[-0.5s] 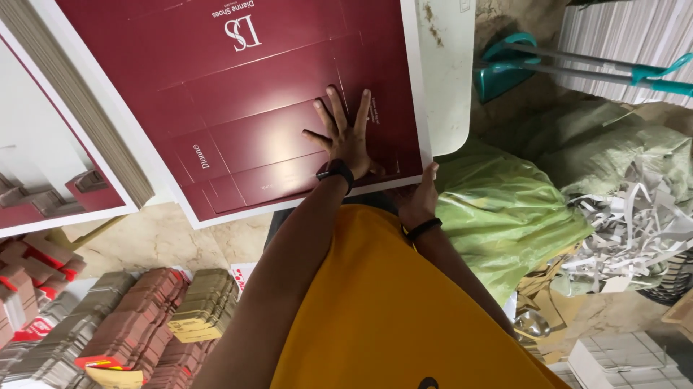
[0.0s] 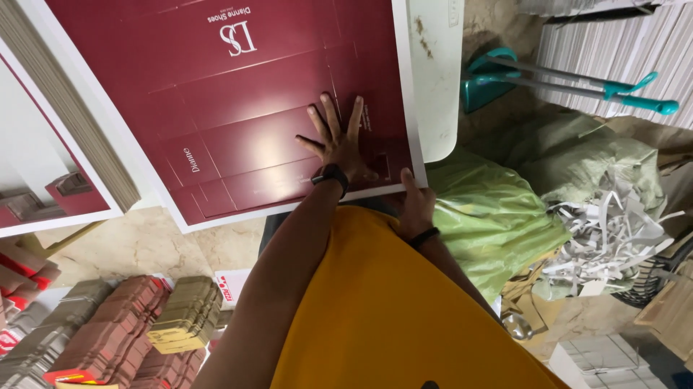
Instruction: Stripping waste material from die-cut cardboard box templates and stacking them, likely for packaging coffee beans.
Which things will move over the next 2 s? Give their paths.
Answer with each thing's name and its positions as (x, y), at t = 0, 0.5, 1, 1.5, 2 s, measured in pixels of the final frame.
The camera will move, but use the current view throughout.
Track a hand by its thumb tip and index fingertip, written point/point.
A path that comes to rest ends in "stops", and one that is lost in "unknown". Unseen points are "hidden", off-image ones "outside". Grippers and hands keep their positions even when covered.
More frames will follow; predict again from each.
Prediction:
right hand: (407, 168)/(400, 174) (401, 160)/(404, 170) (403, 155)/(409, 168) (398, 153)/(406, 156) (393, 151)/(402, 151)

